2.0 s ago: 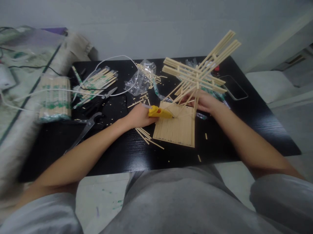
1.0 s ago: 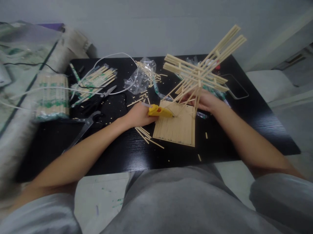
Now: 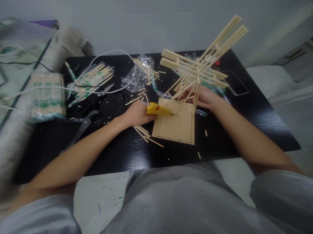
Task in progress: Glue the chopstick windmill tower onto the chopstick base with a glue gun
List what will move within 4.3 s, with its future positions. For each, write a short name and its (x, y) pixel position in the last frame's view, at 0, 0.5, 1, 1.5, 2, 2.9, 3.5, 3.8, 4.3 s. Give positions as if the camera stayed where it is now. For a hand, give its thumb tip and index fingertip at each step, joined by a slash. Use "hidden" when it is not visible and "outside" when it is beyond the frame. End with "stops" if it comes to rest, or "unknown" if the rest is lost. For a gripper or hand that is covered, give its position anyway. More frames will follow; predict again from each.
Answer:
chopstick windmill tower: (197, 72) (198, 71) (199, 71) (199, 70) (198, 71) (198, 71) (187, 80) (184, 82) (179, 83)
right hand: (181, 88)/(183, 89) (182, 89)/(184, 90) (182, 89)/(183, 90) (182, 90)/(182, 91) (182, 90)/(183, 91) (182, 88)/(182, 90) (179, 90)/(180, 95) (179, 90)/(176, 91) (178, 88)/(176, 90)

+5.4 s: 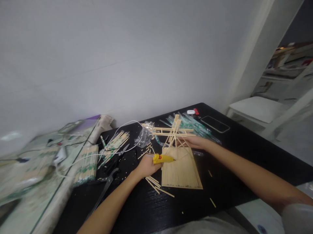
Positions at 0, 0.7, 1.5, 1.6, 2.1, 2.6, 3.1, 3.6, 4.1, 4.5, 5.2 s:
chopstick windmill tower: (174, 133) (173, 133) (178, 127) (180, 127) (180, 126) (181, 126) (181, 126) (183, 125) (184, 124) (185, 123) (187, 121)
left hand: (161, 163)/(158, 165) (160, 163)/(159, 165) (162, 163)/(160, 164) (162, 164)/(161, 164) (162, 164)/(161, 164) (162, 164)/(161, 164) (163, 164)/(161, 163) (163, 163)/(162, 162) stops

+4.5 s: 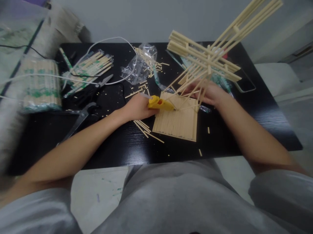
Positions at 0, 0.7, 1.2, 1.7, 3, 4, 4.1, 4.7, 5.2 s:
chopstick windmill tower: (207, 61) (212, 59) (213, 58) (211, 60) (180, 77) (182, 74) (182, 74) (183, 75) (188, 69)
left hand: (156, 110)/(157, 107) (156, 111)/(156, 107) (156, 110)/(156, 108) (156, 110)/(156, 108) (153, 110)/(150, 111) stops
right hand: (187, 84)/(185, 85) (187, 82)/(185, 84) (187, 83)/(185, 84) (186, 83)/(185, 85) (183, 81)/(178, 84) (184, 80)/(179, 84) (183, 80)/(179, 84) (182, 82)/(179, 84) (183, 81)/(182, 84)

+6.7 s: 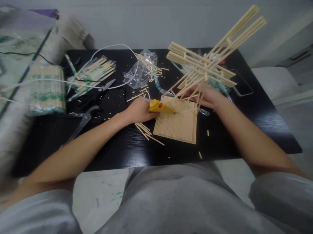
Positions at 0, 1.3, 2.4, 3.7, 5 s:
chopstick windmill tower: (203, 68) (209, 65) (210, 66) (189, 78) (180, 80)
right hand: (185, 86)/(187, 88) (188, 87)/(185, 88) (188, 87)/(186, 88) (182, 87)/(180, 89) (181, 86)/(178, 89)

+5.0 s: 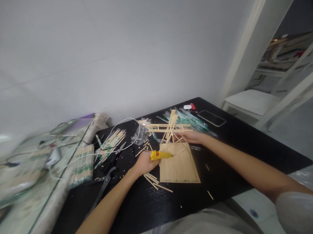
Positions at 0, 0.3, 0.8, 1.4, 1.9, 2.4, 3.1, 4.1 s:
chopstick windmill tower: (170, 129) (170, 128) (170, 128) (171, 126) (172, 125) (175, 123) (176, 123) (179, 120)

